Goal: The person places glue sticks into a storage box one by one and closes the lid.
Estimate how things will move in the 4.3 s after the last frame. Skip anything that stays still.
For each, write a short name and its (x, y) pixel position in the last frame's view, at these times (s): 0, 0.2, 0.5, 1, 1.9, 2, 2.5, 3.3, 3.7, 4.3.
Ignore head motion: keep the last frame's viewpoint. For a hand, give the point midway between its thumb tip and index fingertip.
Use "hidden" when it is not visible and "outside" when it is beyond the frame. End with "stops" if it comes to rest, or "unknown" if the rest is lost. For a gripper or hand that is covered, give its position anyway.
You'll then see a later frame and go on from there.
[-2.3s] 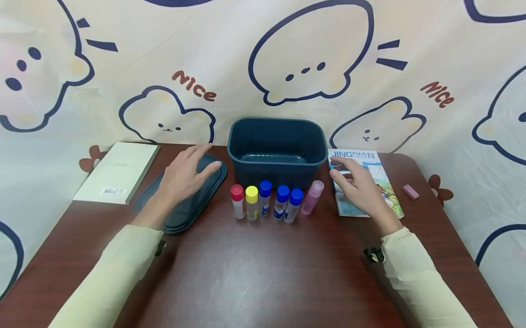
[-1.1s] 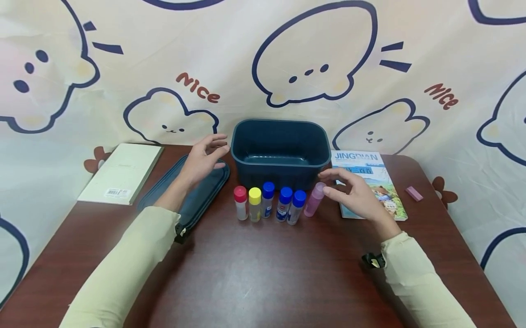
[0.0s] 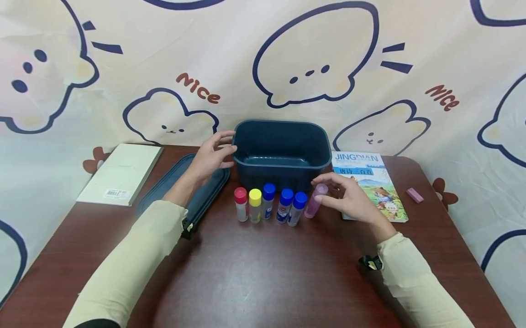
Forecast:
pink translucent glue stick: (316, 200) (316, 201) (316, 200) (316, 200) (321, 189) (322, 186) (321, 180) (321, 168) (321, 163) (319, 157)
right hand: (310, 189) (310, 189) (311, 191) (312, 191) (320, 176) (320, 174) (323, 169) (331, 158) (334, 154) (334, 148)

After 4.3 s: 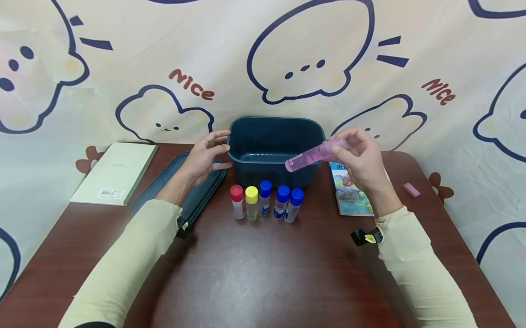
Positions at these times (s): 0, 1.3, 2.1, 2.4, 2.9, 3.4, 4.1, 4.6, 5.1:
pink translucent glue stick: (315, 154) (309, 148) (304, 144) (301, 142) (298, 140) (296, 137) (292, 137) (288, 141) (285, 143)
right hand: (330, 144) (313, 137) (304, 129) (299, 128) (296, 125) (294, 123) (286, 123) (281, 128) (279, 132)

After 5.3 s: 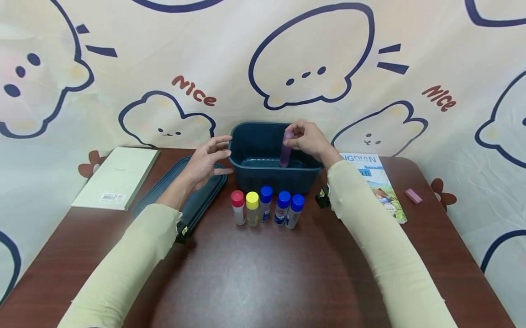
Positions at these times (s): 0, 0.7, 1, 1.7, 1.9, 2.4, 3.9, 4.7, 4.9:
right hand: (280, 138) (280, 140) (280, 138) (284, 130) (286, 126) (288, 126) (299, 142) (302, 159) (300, 166)

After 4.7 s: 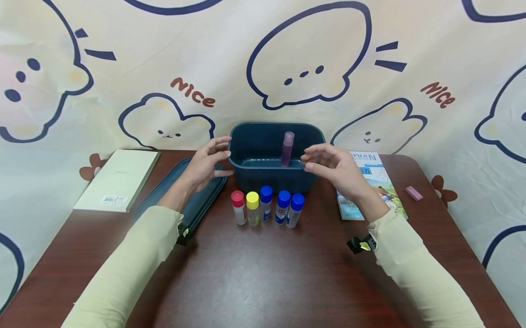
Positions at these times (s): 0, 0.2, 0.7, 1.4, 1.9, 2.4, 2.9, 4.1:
blue-capped clear glue stick: (295, 210) (295, 210) (295, 210) (295, 210) (295, 210) (295, 210) (300, 205) (307, 169)
right hand: (301, 158) (299, 165) (297, 183) (294, 197) (292, 203) (291, 204) (297, 196) (310, 158)

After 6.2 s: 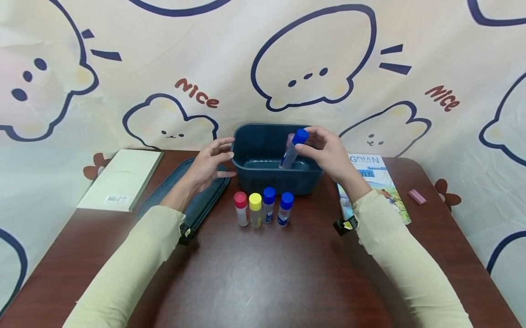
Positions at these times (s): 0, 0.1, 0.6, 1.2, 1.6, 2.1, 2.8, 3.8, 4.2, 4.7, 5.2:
right hand: (292, 139) (290, 139) (286, 139) (284, 141) (284, 147) (285, 153) (288, 148) (286, 144) (284, 150) (286, 161) (286, 172)

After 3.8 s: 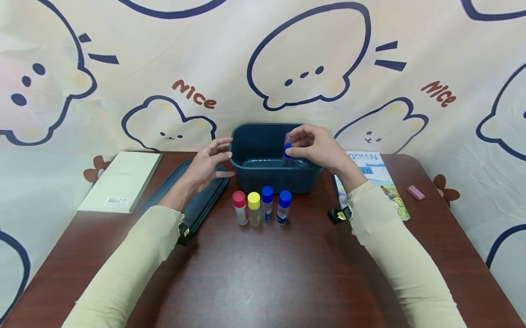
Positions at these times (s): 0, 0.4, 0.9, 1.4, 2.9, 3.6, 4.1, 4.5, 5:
blue-capped labeled glue stick: (284, 208) (284, 208) (284, 208) (284, 208) (284, 207) (285, 205) (287, 191) (289, 178) (287, 165)
right hand: (283, 143) (281, 149) (284, 160) (283, 171) (280, 199) (280, 193) (287, 181) (290, 166) (292, 150)

